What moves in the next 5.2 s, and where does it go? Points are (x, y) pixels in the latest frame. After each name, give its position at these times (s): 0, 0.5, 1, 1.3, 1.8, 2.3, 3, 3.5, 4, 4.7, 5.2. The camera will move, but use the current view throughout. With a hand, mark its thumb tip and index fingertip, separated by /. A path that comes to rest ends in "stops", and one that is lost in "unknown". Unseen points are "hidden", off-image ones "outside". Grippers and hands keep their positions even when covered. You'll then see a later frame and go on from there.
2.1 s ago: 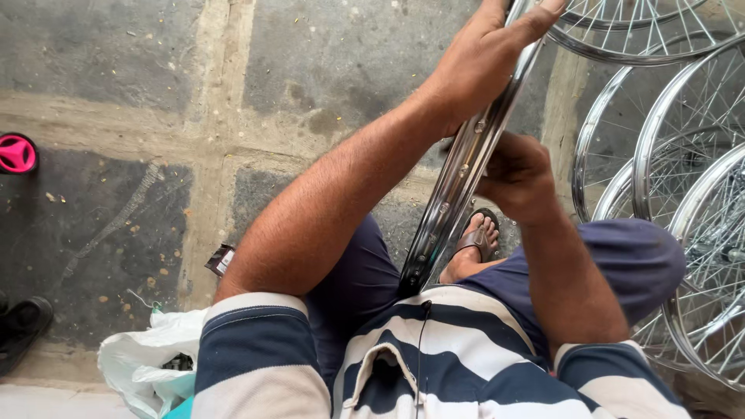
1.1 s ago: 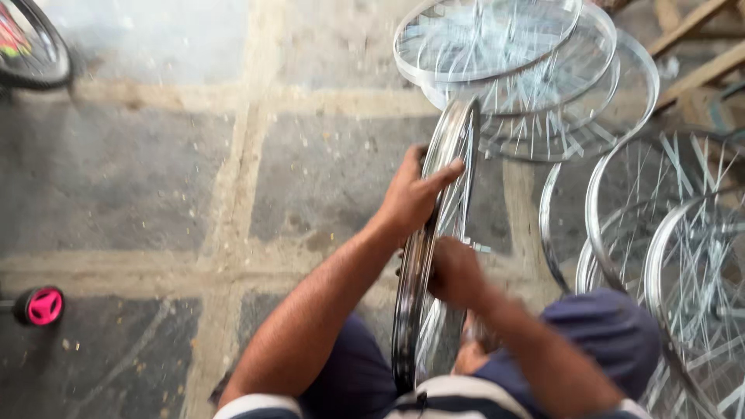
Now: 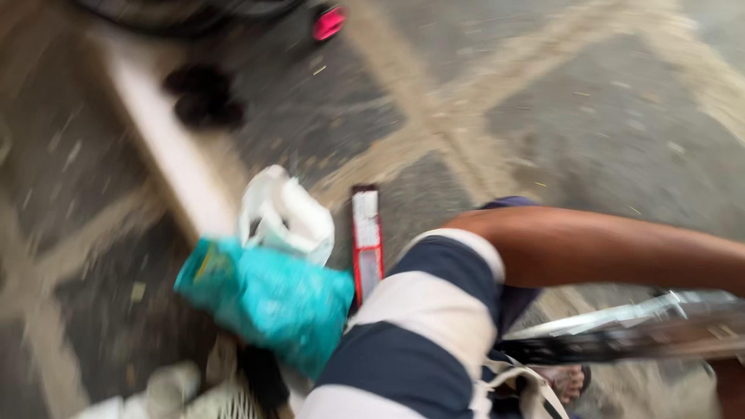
chrome spoked bicycle wheel: (663, 329) (650, 321) (636, 313) (676, 321) (685, 349) (653, 351) (666, 312) (643, 333) (620, 352) (673, 336) (681, 330)
right hand: (635, 304)/(646, 296) (624, 270)/(632, 261) (639, 307)/(655, 300) (649, 352)/(656, 329) (633, 358)/(646, 341) (654, 365)/(676, 345) (636, 370)/(663, 363) (567, 276)/(583, 256) (611, 299)/(627, 274) (619, 362)/(654, 331) (622, 336)/(655, 332)

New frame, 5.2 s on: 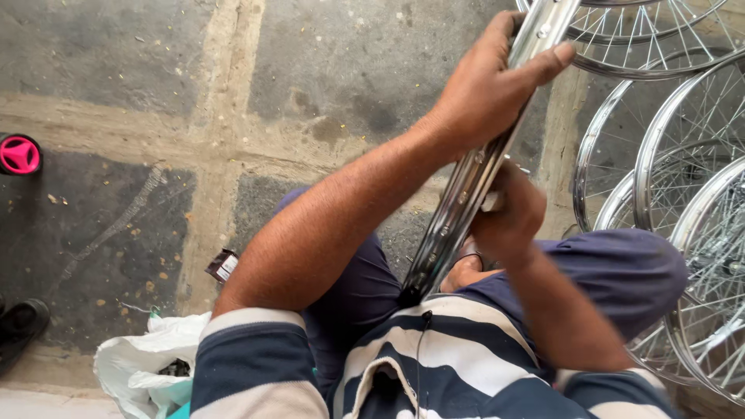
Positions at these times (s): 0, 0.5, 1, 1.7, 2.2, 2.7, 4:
chrome spoked bicycle wheel: (489, 145) (473, 132) (474, 146) (478, 152) (478, 145) (472, 133) (481, 140)
left hand: (557, 57)/(530, 23) (523, 15)/outside (526, 48)/(502, 23) (528, 59)/(505, 36) (538, 55)/(510, 24) (531, 42)/(506, 11) (551, 46)/(525, 10)
right hand: (462, 188)/(475, 166) (481, 195)/(489, 177) (453, 195)/(458, 162) (452, 199)/(447, 167) (442, 186)/(441, 158) (463, 201)/(474, 185) (457, 185)/(476, 184)

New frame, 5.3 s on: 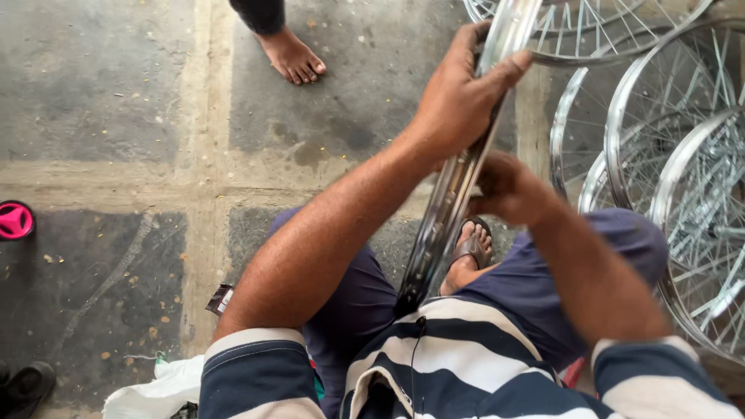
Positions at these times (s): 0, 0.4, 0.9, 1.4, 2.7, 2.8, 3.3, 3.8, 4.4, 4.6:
chrome spoked bicycle wheel: (468, 151) (473, 151) (472, 150) (534, 139) (541, 139) (542, 138) (541, 138) (512, 147) (496, 148) (484, 152)
left hand: (521, 55)/(497, 21) (529, 57)/(503, 23) (524, 54)/(506, 28) (497, 240)/(485, 201) (498, 244)/(470, 195) (500, 243)/(471, 193) (496, 240)/(484, 199) (505, 195)/(485, 98) (462, 234)/(431, 153) (458, 237)/(419, 158)
right hand: (456, 201)/(449, 169) (466, 187)/(468, 164) (470, 209)/(458, 166) (493, 210)/(495, 184) (480, 199)/(498, 169) (484, 205)/(505, 165) (507, 183)/(499, 160) (503, 187)/(514, 166) (448, 180)/(455, 154) (438, 194)/(459, 185)

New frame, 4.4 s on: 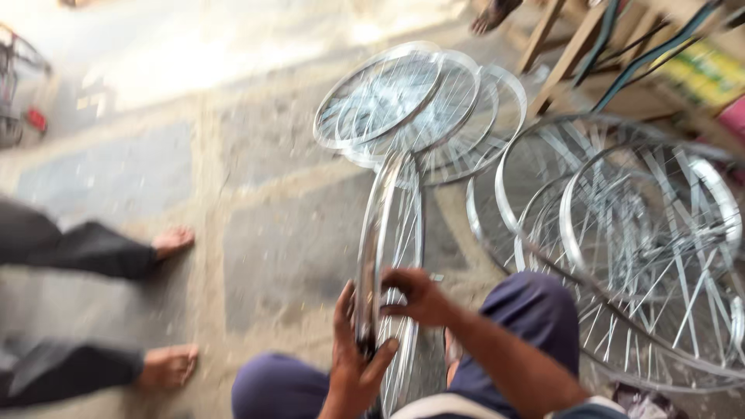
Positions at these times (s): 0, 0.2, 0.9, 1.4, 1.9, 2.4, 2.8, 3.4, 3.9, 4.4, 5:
chrome spoked bicycle wheel: (390, 268) (387, 273) (403, 251) (422, 264) (426, 264) (418, 255) (393, 266) (389, 259) stops
left hand: (393, 340)/(348, 288) (393, 344)/(346, 294) (385, 315)/(378, 274) (403, 291)/(421, 281) (403, 292)/(418, 278) (393, 286)/(404, 273) (405, 306)/(368, 238) (398, 351)/(351, 289) (396, 350)/(351, 289) (405, 338)/(357, 278) (408, 334)/(357, 279)
right hand: (386, 301)/(383, 280) (371, 315)/(380, 303) (392, 288)/(397, 273) (399, 305)/(395, 279) (402, 298)/(400, 276) (408, 306)/(399, 279) (410, 291)/(418, 264) (415, 268)/(398, 257) (405, 277)/(388, 257) (404, 290)/(389, 272) (409, 275)/(395, 262)

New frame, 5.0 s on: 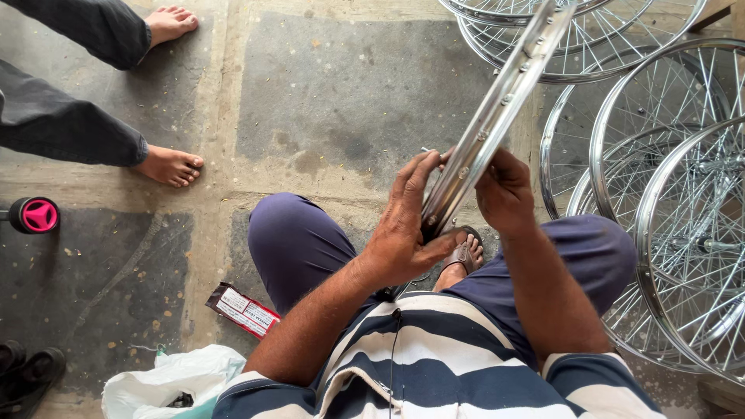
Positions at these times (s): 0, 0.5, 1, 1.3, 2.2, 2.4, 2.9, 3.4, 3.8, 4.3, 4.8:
chrome spoked bicycle wheel: (480, 140) (480, 136) (477, 139) (492, 143) (489, 140) (496, 143) (495, 139) (492, 138) (494, 145) (489, 140) (498, 145)
left hand: (462, 236)/(432, 154) (463, 235)/(431, 152) (459, 238)/(422, 152) (468, 244)/(444, 161) (464, 243)/(432, 161) (462, 245)/(438, 166) (461, 246)/(447, 170) (461, 243)/(442, 168) (463, 247)/(450, 176) (473, 232)/(457, 143) (455, 254)/(444, 185)
right hand: (483, 172)/(472, 150) (460, 188)/(478, 169) (453, 192)/(448, 160) (449, 177)/(461, 156) (483, 195)/(487, 172) (471, 201)/(462, 170) (448, 178)/(456, 153) (466, 177)/(482, 168) (489, 199)/(483, 171) (457, 200)/(475, 170) (501, 174)/(495, 147)

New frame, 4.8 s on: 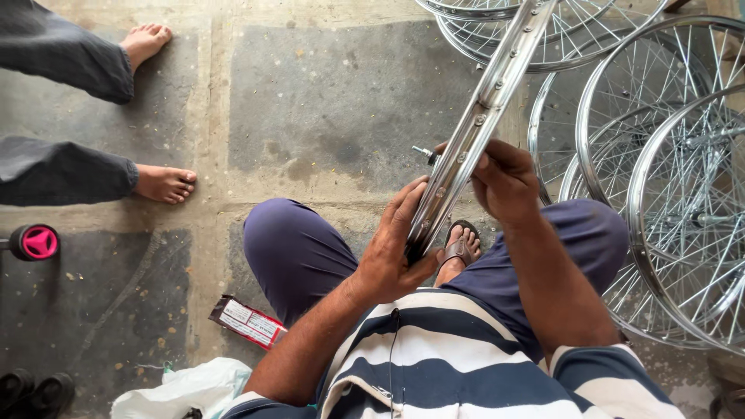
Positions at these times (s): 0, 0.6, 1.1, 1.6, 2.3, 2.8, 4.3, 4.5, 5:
chrome spoked bicycle wheel: (471, 140) (469, 145) (479, 149) (481, 151) (479, 153) stops
left hand: (439, 251)/(421, 184) (444, 168)/(467, 161) (446, 178)/(469, 169) (448, 175)/(467, 165) (438, 178)/(461, 177) (450, 180)/(471, 170) (436, 184)/(460, 176) (441, 189)/(466, 181) (449, 174)/(473, 180)
right hand: (478, 168)/(471, 141) (459, 189)/(460, 155) (453, 176)/(469, 162) (459, 167)/(476, 164) (447, 173)/(465, 164) (466, 205)/(454, 162) (454, 183)/(472, 174) (462, 195)/(472, 173) (466, 205)/(460, 173)

